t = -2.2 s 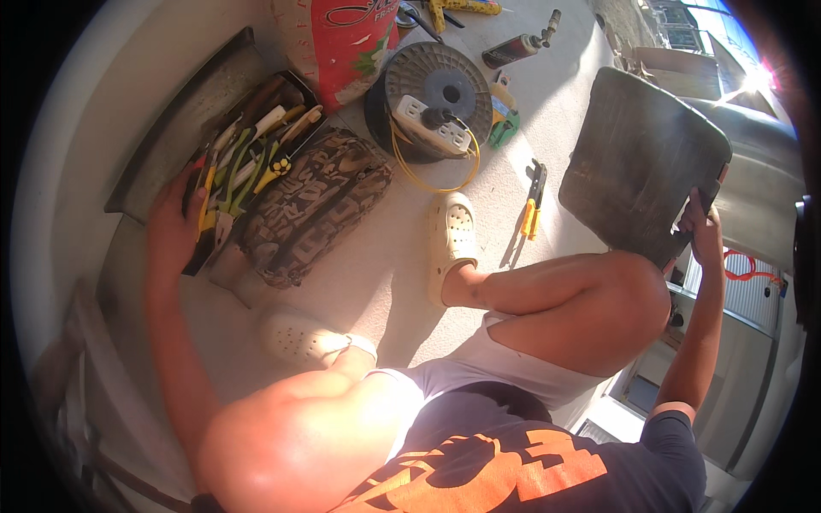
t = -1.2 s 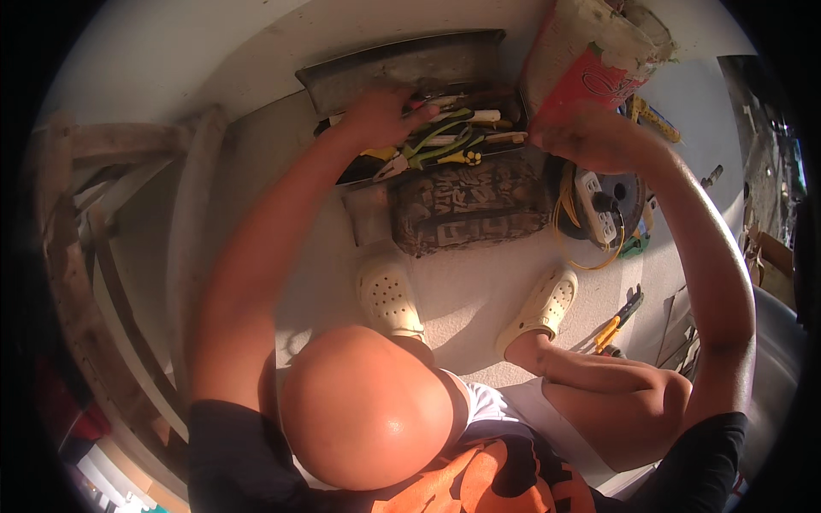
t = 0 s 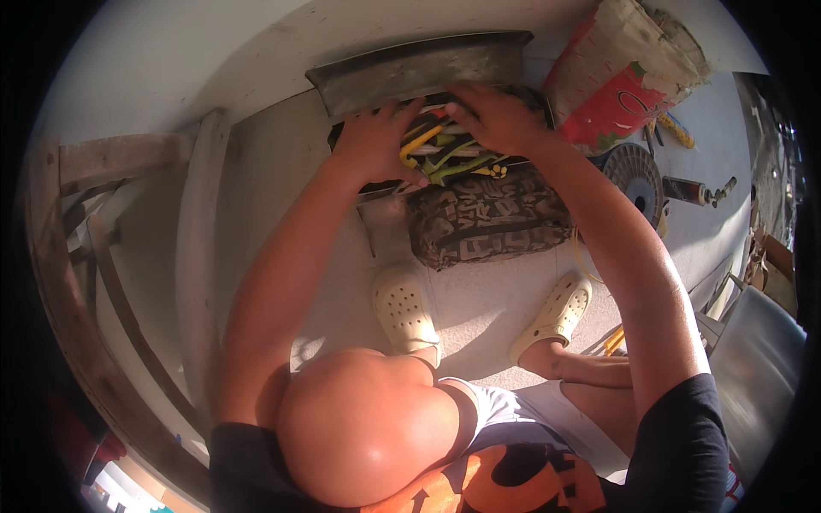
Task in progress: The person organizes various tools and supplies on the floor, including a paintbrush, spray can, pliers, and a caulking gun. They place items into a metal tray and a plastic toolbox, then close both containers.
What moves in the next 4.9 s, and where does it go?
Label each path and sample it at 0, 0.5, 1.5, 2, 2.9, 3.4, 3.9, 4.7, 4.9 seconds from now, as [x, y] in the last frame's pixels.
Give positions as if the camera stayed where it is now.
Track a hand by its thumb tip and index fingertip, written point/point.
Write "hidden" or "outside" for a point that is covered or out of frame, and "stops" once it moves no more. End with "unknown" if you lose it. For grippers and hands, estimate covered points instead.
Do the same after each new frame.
long white plastic pipe: hidden hidden [462, 149] [486, 153] [527, 151] [498, 153] [492, 144] [483, 148] [478, 151]
left hand: [420, 182]/[417, 101] [419, 183]/[422, 103] [426, 175]/[430, 98] [406, 174]/[427, 99] [410, 172]/[427, 98] [409, 172]/[427, 101] [407, 177]/[429, 97] [480, 139]/[441, 70] [465, 165]/[456, 85]
right hand: [446, 112]/[450, 87] [463, 159]/[443, 109] [484, 139]/[498, 120] [538, 133]/[545, 120] [609, 122]/[603, 118] [570, 117]/[573, 125] [555, 127]/[557, 115] [537, 119]/[544, 113] [483, 70]/[489, 69]

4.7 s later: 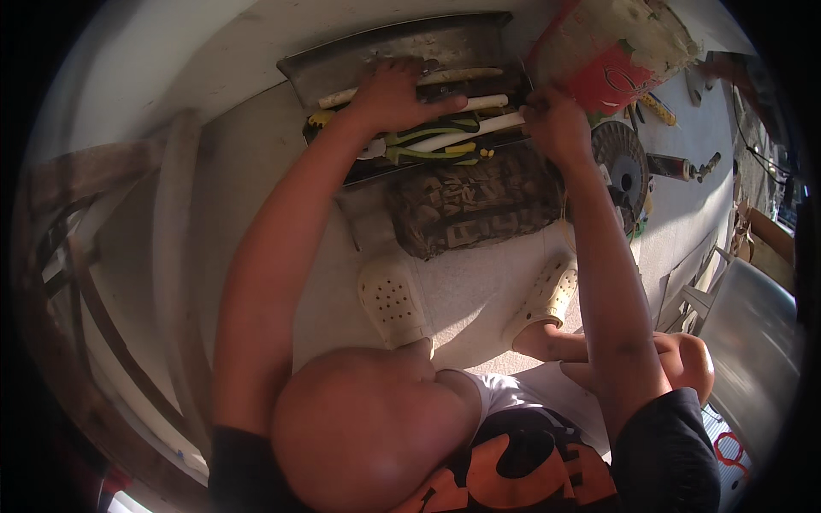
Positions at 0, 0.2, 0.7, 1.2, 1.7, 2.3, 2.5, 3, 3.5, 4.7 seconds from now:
metal toolbox with two flaps: [414, 123] [414, 123] [414, 123] [413, 119] [421, 115] [409, 134] stops
camouflage zip pouch: [472, 203] [472, 203] [472, 203] [472, 203] [472, 203] [472, 203] [469, 204] [488, 270] [472, 302] [472, 302]
green-handled pliers: [417, 144] [417, 144] [417, 144] [417, 144] [417, 144] [417, 144] [417, 144] [417, 144] [417, 144] [424, 175]
left hand: [462, 121]/[418, 54] [447, 150]/[434, 68] [450, 149]/[419, 70] [416, 124]/[369, 64] [423, 120]/[397, 62] [356, 120]/[371, 81] [397, 133]/[383, 90] [390, 124]/[376, 85] [432, 155]/[397, 78] [421, 144]/[425, 90]
right hand: [519, 99]/[525, 94] [462, 52]/[468, 51] [444, 74]/[442, 61] [414, 67]/[426, 36] [456, 114]/[465, 66] [510, 97]/[524, 78] [502, 168]/[522, 134] [545, 334]/[554, 305] [485, 210]/[477, 197] [448, 205]/[460, 181]

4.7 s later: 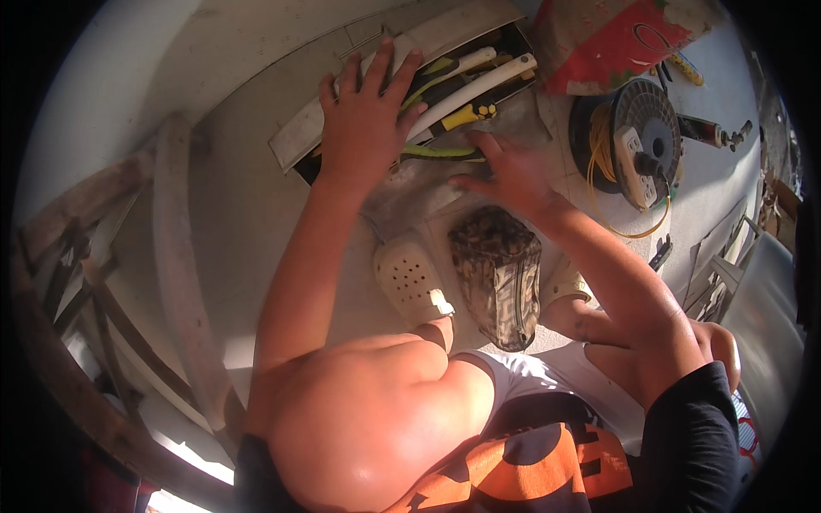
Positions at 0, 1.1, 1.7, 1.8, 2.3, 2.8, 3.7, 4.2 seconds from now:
metal toolbox with two flaps: [410, 109] [415, 112] [414, 96] [417, 93] [415, 108] [395, 128] [397, 159] [363, 49]
left hand: [424, 112]/[421, 53] [441, 138]/[416, 48] [427, 140]/[409, 47] [426, 134]/[406, 45] [432, 157]/[384, 83] [300, 71]/[301, 86] [290, 96]/[364, 131] [237, 94]/[302, 44]
right hand: [463, 177]/[474, 149] [507, 170]/[502, 152] [449, 18]/[458, 9] [447, 16]/[457, 8] [472, 121]/[473, 143] [393, 151]/[435, 98] [370, 128]/[419, 85] [257, 79]/[276, 70]

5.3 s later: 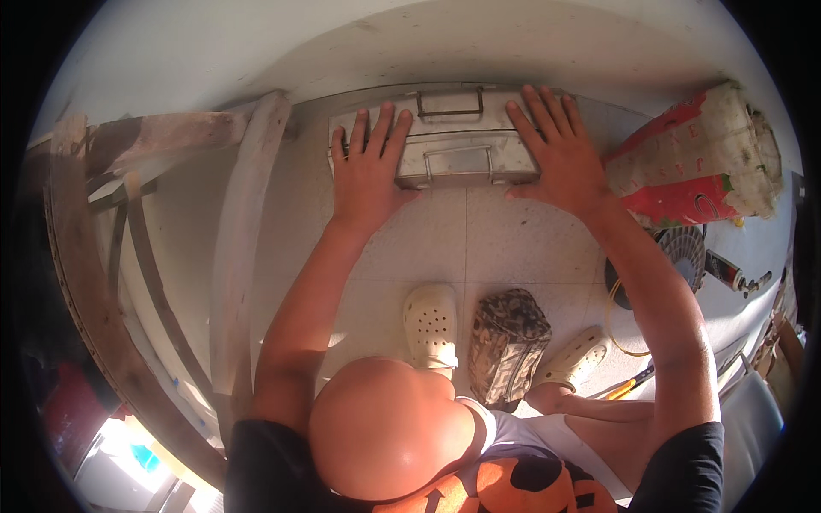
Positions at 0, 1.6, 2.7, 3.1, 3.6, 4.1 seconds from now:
metal toolbox with two flaps: [443, 139] [466, 111] [445, 120] stops
left hand: [412, 191]/[406, 114] [403, 156]/[393, 91] outside [719, 485]/[701, 484] [756, 417]/[735, 418] [765, 408]/[755, 407]
right hand: [513, 186]/[513, 103] [504, 146]/[508, 119] outside unknown

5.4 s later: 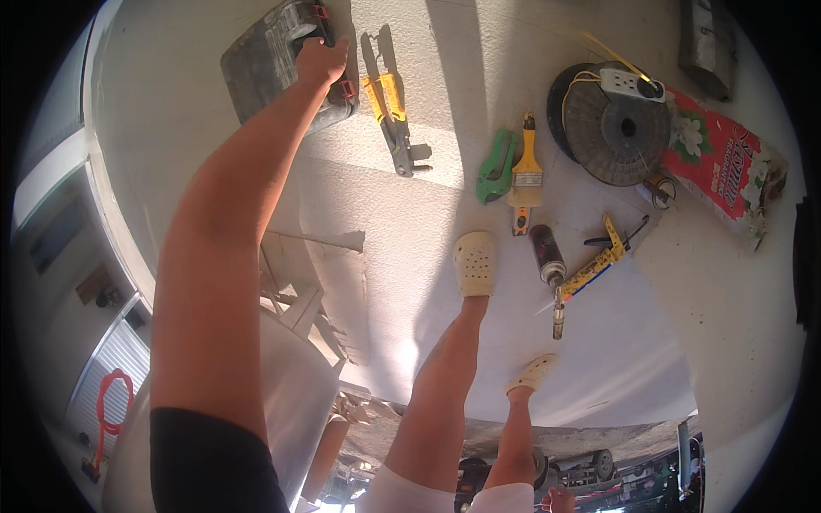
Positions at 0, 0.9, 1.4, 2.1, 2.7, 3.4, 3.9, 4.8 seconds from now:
black plastic drill case: [285, 72] [373, 242] [472, 344] [463, 333] [476, 367] [496, 333] [496, 333] [502, 339]
yellow-handled rivet gun: [391, 122] [391, 122] [398, 154] [407, 192] [491, 402] [566, 348] stops
left hand: [351, 41]/[320, 45] [395, 227]/[369, 222] [504, 332]/[494, 330] [515, 338]/[511, 329] [507, 350]/[495, 346] [484, 344]/[482, 324] [483, 348]/[474, 341] [503, 357]/[494, 349]
right hand: [548, 488]/[550, 487] [613, 387]/[609, 384] [559, 293]/[561, 273] [412, 204]/[415, 194] [490, 382]/[495, 365] [529, 306]/[529, 294] [510, 295]/[499, 281] [524, 311]/[521, 288]

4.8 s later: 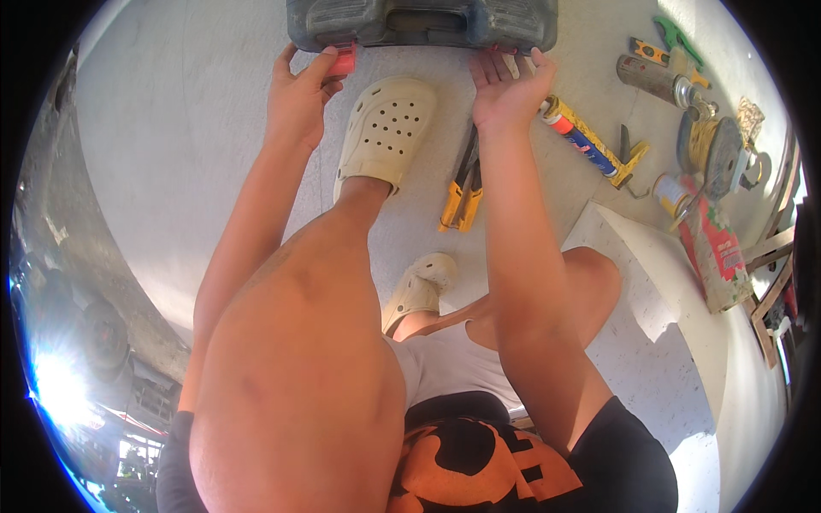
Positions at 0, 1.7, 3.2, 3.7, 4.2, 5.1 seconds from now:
black plastic drill case: [421, 22] outside [409, 5] stops
yellow-handled rivet gun: [464, 182] [464, 182] [477, 61] outside [426, 7] [413, 10]
left hand: [335, 53]/[303, 50] [398, 63]/[396, 43] [394, 6]/outside [397, 26]/outside [404, 24]/outside unknown

